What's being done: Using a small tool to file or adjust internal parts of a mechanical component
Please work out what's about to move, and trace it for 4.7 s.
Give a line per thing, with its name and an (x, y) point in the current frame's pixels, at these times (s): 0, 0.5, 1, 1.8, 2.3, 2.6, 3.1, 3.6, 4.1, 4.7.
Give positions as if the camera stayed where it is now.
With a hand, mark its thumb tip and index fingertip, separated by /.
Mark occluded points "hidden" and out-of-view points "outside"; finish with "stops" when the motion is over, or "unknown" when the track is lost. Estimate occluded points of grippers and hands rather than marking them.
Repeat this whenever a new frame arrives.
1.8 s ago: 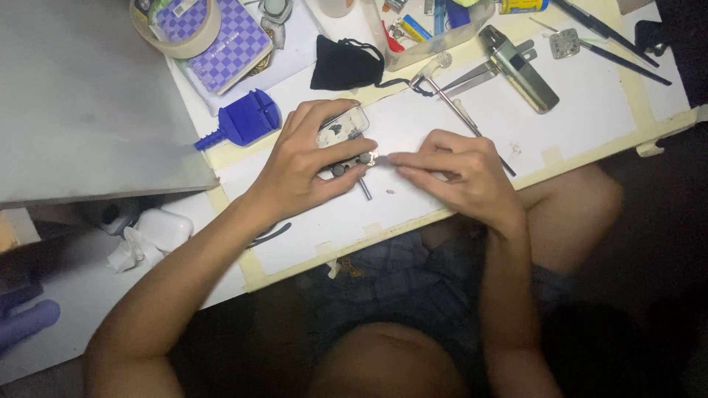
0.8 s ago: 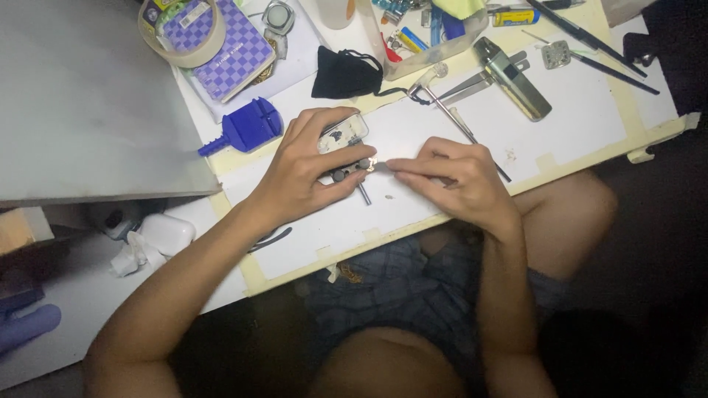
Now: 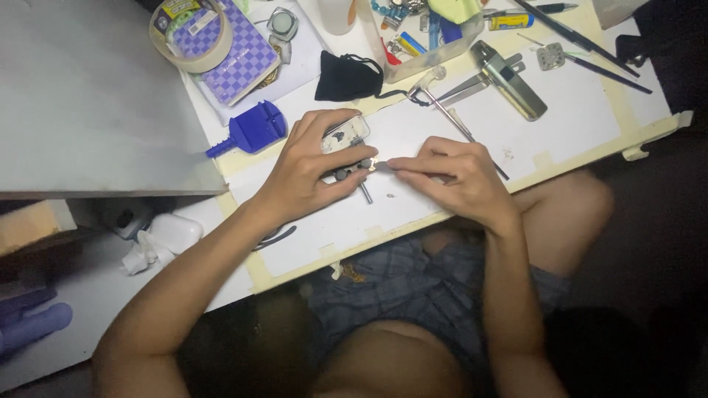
left hand: (370, 169)/(377, 152) (370, 171)/(375, 154) (370, 171)/(375, 156) (409, 319)/(469, 382) (393, 335)/(392, 346) (395, 326)/(401, 327) (391, 346)/(400, 358) (379, 334)/(375, 347) (390, 355)/(388, 367) (369, 156)/(362, 156)

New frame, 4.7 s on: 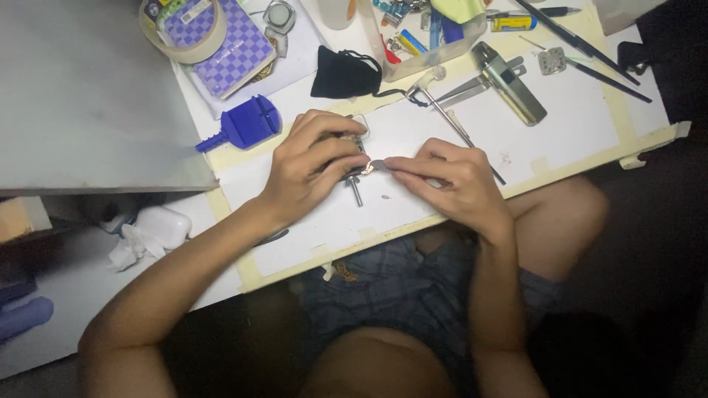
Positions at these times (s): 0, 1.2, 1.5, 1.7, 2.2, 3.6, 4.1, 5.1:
left hand: (368, 155)/(360, 155) (374, 167)/(370, 149) (374, 166)/(371, 148) (374, 167)/(370, 149) (375, 167)/(371, 148) (376, 168)/(373, 149) (376, 168)/(373, 148) (383, 181)/(368, 140)

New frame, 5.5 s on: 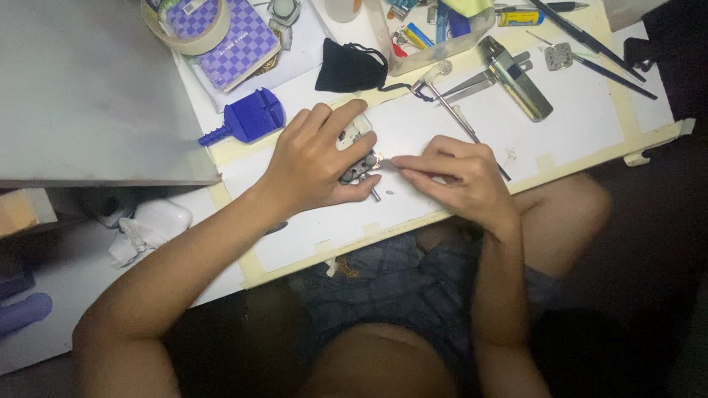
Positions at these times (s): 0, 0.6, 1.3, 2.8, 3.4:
red-handled small knife: (421, 172) (420, 175) (420, 175) (429, 156) (429, 156)
metallic vape device: (517, 81) (517, 81) (517, 81) (513, 68) (515, 237)
right hand: (404, 171)/(396, 165) (402, 175)/(394, 167) (403, 176)/(397, 168) (502, 81)/(523, 55) (532, 258)/(513, 218)

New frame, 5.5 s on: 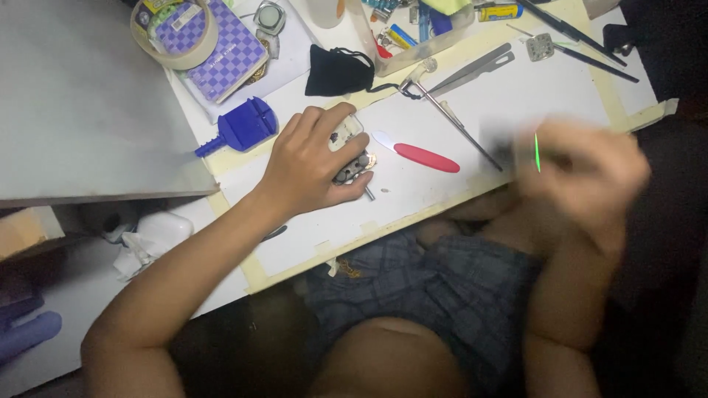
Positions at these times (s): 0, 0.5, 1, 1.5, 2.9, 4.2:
red-handled small knife: (418, 155) (418, 155) (407, 148) (404, 167) (409, 172) (411, 174)
metallic vape device: (522, 149) (502, 74) (502, 81) stops
right hand: (516, 186)/(521, 145) (491, 83)/(507, 64) (393, 154)/(400, 138) (398, 164)/(399, 161) stops

